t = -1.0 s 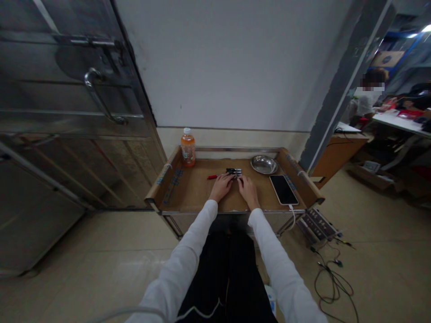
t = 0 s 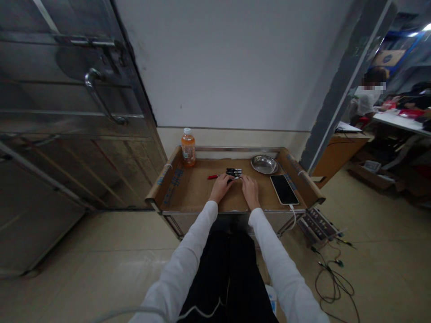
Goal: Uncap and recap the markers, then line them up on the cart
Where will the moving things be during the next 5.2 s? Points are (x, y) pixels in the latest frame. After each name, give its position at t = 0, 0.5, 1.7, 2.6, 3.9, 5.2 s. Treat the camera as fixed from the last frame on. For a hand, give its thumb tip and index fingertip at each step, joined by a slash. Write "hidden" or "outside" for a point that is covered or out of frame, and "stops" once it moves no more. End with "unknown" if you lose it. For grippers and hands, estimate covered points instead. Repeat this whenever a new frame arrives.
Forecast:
black-capped marker: (234, 179) (218, 178) stops
left hand: (233, 182)/(234, 179) (226, 176)/(225, 176) (220, 179)/(223, 177) (232, 182)/(235, 182) (235, 183)/(240, 174) (234, 179)/(235, 177)

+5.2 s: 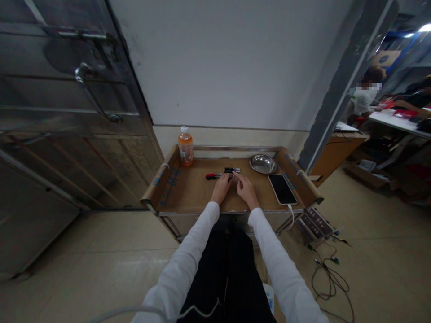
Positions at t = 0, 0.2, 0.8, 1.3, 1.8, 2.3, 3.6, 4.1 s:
black-capped marker: (231, 176) (223, 176) (216, 179) stops
left hand: (232, 179)/(234, 176) (228, 177)/(227, 175) (220, 180)/(218, 178) (227, 181)/(227, 174) (228, 180)/(228, 176) (231, 179)/(231, 176) (235, 179)/(234, 170) (233, 182)/(237, 176)

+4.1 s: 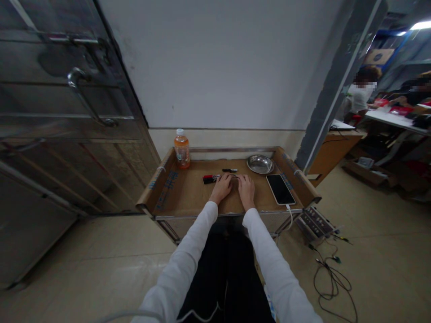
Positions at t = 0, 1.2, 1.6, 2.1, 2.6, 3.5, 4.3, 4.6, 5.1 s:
black-capped marker: (232, 177) (230, 180) (213, 179) (213, 180) (212, 180) (210, 183) stops
left hand: (231, 183)/(235, 177) (231, 181)/(231, 180) (217, 178)/(216, 177) (216, 184)/(214, 181) (217, 183)/(214, 179) (225, 179)/(228, 175) (229, 180)/(230, 181) (230, 181)/(230, 181) (233, 178)/(233, 172)

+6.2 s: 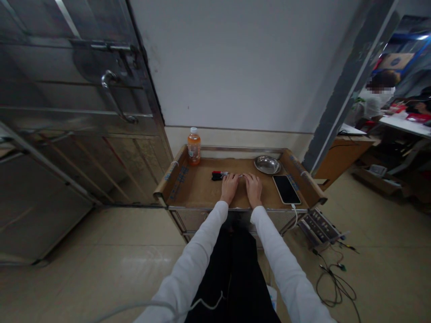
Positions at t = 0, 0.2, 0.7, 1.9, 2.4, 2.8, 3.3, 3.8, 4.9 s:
black-capped marker: (240, 176) (241, 177) hidden hidden hidden hidden hidden (221, 178) (239, 176)
left hand: (238, 179)/(240, 176) (240, 179)/(240, 177) (229, 178)/(227, 175) (237, 184)/(241, 183) (236, 184)/(240, 183) (236, 184)/(241, 183) (236, 183)/(240, 183) (226, 181)/(221, 176) (240, 178)/(239, 172)

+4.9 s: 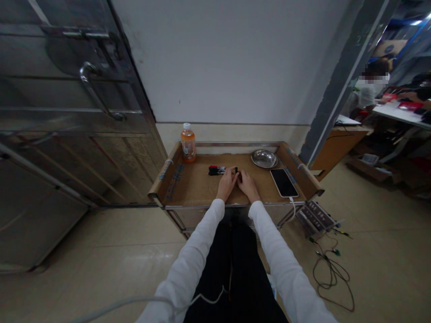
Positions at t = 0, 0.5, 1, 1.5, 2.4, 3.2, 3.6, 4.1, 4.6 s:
left hand: (237, 174)/(236, 168) (234, 173)/(232, 167) (228, 171)/(228, 165) (227, 171)/(228, 166) (227, 171)/(227, 167) (229, 174)/(232, 170) (230, 177)/(235, 174) (235, 176)/(235, 175) (235, 175)/(235, 175)

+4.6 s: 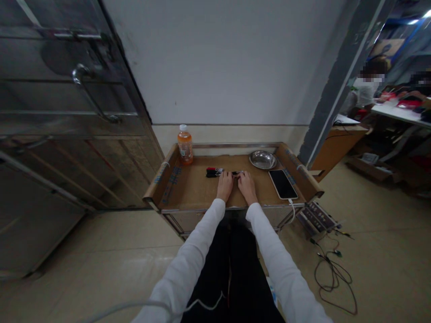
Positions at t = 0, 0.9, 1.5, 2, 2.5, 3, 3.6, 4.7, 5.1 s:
black-capped marker: (214, 177) (214, 177) (215, 176) (229, 175) (232, 174) (232, 173) (230, 173) (236, 175) (236, 175)
left hand: (233, 177)/(233, 177) (229, 178)/(232, 174) (223, 177)/(221, 173) (229, 178)/(229, 174) (235, 175)/(231, 170) (231, 173)/(229, 168) (228, 172)/(228, 170) (231, 176)/(232, 175) (237, 178)/(238, 176)

